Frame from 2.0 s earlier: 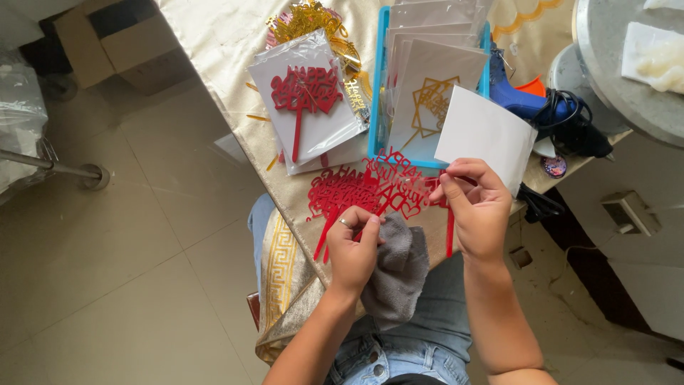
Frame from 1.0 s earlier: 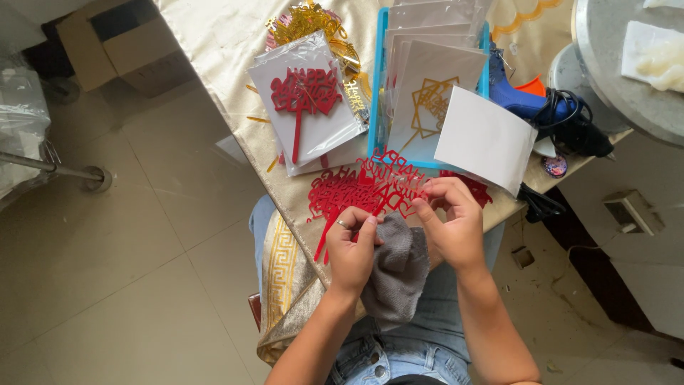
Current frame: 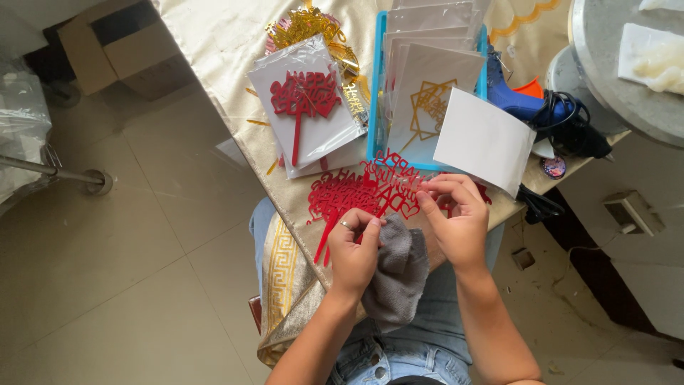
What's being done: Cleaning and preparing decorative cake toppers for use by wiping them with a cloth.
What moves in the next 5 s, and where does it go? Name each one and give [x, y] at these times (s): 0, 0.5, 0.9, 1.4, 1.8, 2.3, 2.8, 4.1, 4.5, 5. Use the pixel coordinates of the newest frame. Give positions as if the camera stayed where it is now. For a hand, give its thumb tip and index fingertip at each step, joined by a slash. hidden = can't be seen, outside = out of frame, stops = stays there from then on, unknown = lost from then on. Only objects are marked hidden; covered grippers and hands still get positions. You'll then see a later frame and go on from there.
clear protective film: [413, 187] [418, 188] [416, 189] [398, 202] [398, 201] [397, 203] [396, 203] [388, 206] [389, 207] [384, 216]
right hand: [420, 196]/[426, 188] [426, 192]/[431, 190] [421, 197]/[428, 192] [393, 214]/[400, 208] [392, 216]/[398, 209] [391, 217]/[397, 210] [390, 217]/[395, 209] [385, 221]/[390, 212] [385, 224]/[390, 215] [379, 230]/[385, 224]

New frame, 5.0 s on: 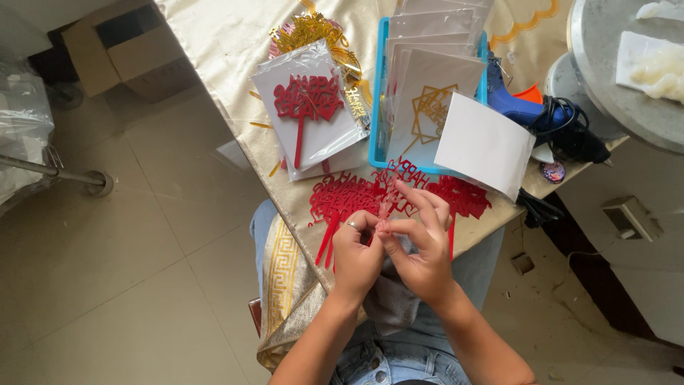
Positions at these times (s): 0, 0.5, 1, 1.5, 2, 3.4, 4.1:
red Happy Valentine's cake topper: [400, 187] [402, 187] [395, 188] [382, 185] [349, 181] [355, 181] [359, 180]
clear protective film: [384, 217] [375, 229] [362, 246] [384, 252] [404, 225] [434, 228] hidden
left hand: [386, 224]/[382, 231] [384, 223]/[379, 233] [387, 224]/[381, 228] [372, 222]/[373, 230] [342, 214]/[350, 221] [349, 214]/[356, 223] [351, 215]/[358, 225]
right hand: [379, 231]/[385, 225] [369, 250]/[373, 241] [357, 265]/[358, 257] [373, 270]/[377, 265] [439, 220]/[433, 208] [416, 232]/[430, 240] [589, 231]/[565, 233]

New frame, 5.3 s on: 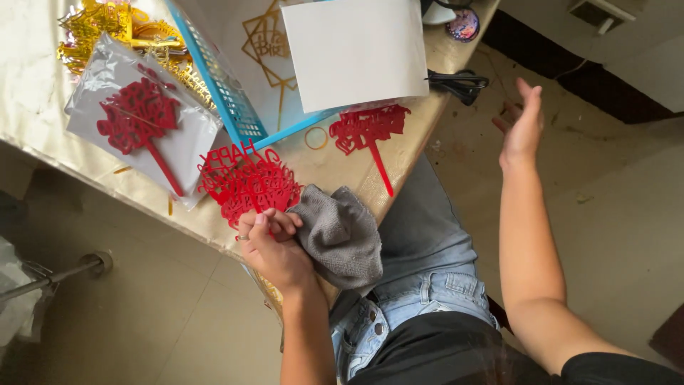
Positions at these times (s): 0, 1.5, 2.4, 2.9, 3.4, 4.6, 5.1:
red Happy Valentine's cake topper: [242, 175] [330, 176] [327, 238] [344, 222] hidden [350, 237] [357, 228]
gray cloth: [339, 235] [398, 231] [358, 224] [417, 212] [350, 217] [371, 203] [375, 194]
left hand: [260, 216]/[268, 223] [327, 214]/[335, 221] [343, 250]/[334, 200] [311, 221]/[335, 180] [321, 239]/[359, 203] [345, 241]/[360, 191] [346, 226]/[376, 201]
right hand: [541, 92]/[519, 80] [417, 222]/[420, 213] [356, 224]/[361, 192] [432, 235]/[428, 201] [334, 267]/[349, 193] [354, 279]/[359, 193] [356, 264]/[360, 191]

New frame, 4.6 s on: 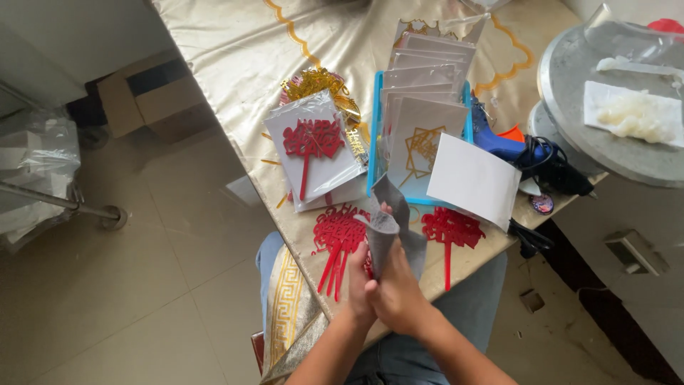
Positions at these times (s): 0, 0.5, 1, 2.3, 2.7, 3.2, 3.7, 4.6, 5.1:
red Happy Valentine's cake topper: [369, 263] [375, 257] hidden [351, 261] [352, 252] [361, 246] [369, 240] hidden hidden
gray cloth: [390, 228] [393, 221] [376, 239] [369, 256] [374, 254] [379, 249] [391, 232] [367, 248] [364, 251]
left hand: [364, 264]/[380, 224] [365, 254]/[394, 235] [352, 244]/[381, 217] [344, 243]/[374, 203] [346, 242]/[376, 210] [348, 243]/[378, 218] [356, 241]/[382, 217] [348, 241]/[379, 212] [346, 234]/[376, 205]
right hand: [371, 290]/[380, 221] [373, 279]/[381, 220] [375, 289]/[383, 243] [361, 329]/[367, 253] [356, 327]/[359, 255] [362, 313]/[367, 245] [374, 286]/[383, 223] [357, 307]/[369, 237] [358, 302]/[367, 232]

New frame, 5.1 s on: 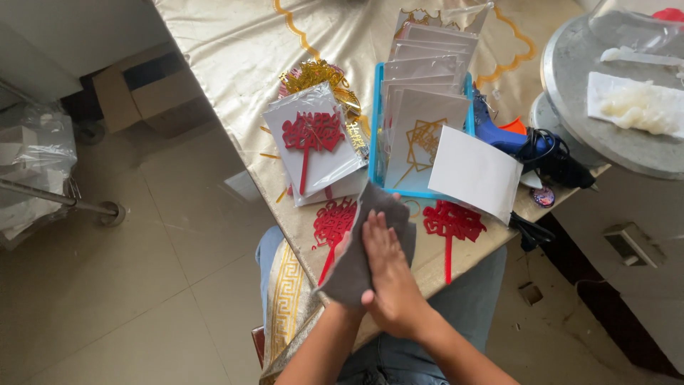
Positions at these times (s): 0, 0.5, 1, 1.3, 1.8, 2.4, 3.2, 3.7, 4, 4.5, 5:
gray cloth: [364, 246] [355, 264] [360, 263] [368, 250] [364, 241] [350, 278] [350, 294] [354, 288] [354, 272] [349, 276] [359, 259]
left hand: [346, 229]/[376, 199] [343, 229]/[381, 194] [362, 227]/[384, 201] [361, 240]/[373, 206] [357, 237]/[371, 198] [328, 217]/[364, 186] [315, 217]/[347, 186] [320, 221]/[352, 196] [338, 226]/[370, 204] [343, 222]/[369, 199] [361, 227]/[385, 204]
right hand: [359, 297]/[367, 227] [346, 326]/[353, 249] [344, 326]/[351, 249] [350, 299]/[363, 224] [348, 289]/[357, 218] [334, 343]/[341, 267] [339, 355]/[349, 288] [344, 328]/[356, 267] [346, 295]/[363, 231] [341, 310]/[358, 243] [345, 299]/[359, 230]

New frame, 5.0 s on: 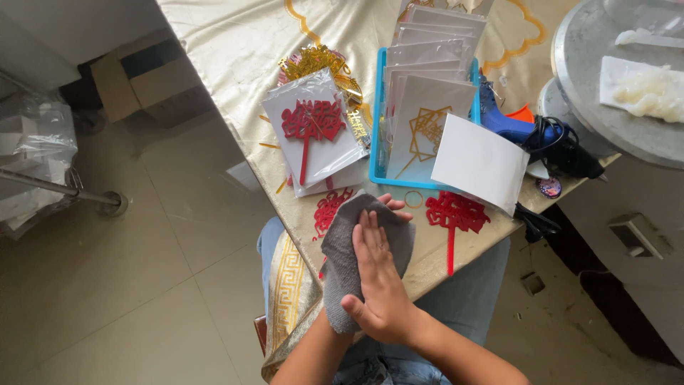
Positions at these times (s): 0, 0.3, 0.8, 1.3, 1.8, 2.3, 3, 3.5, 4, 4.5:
red Happy Valentine's cake topper: hidden [374, 223] [369, 222] [363, 223] [356, 223] [346, 233] [361, 228] [395, 217] [427, 207] [425, 213]
gray cloth: [360, 257] [353, 274] [351, 280] [364, 263] [356, 272] [349, 282] [354, 292] [378, 269] [421, 245] [411, 242]
left hand: [362, 223]/[387, 198] [360, 222]/[379, 193] [354, 217]/[377, 192] [363, 219]/[382, 193] [356, 227]/[368, 188] [336, 229]/[360, 182] [338, 228]/[371, 190] [400, 232]/[390, 198] [408, 242]/[392, 208] [407, 247]/[411, 229]
right hand: [345, 299]/[361, 226] [334, 325]/[352, 252] [335, 320]/[353, 253] [357, 284]/[374, 220] [357, 297]/[370, 233] [345, 319]/[364, 248] [348, 327]/[370, 265] [389, 271]/[399, 225] [435, 229]/[436, 213] [425, 232]/[425, 214]

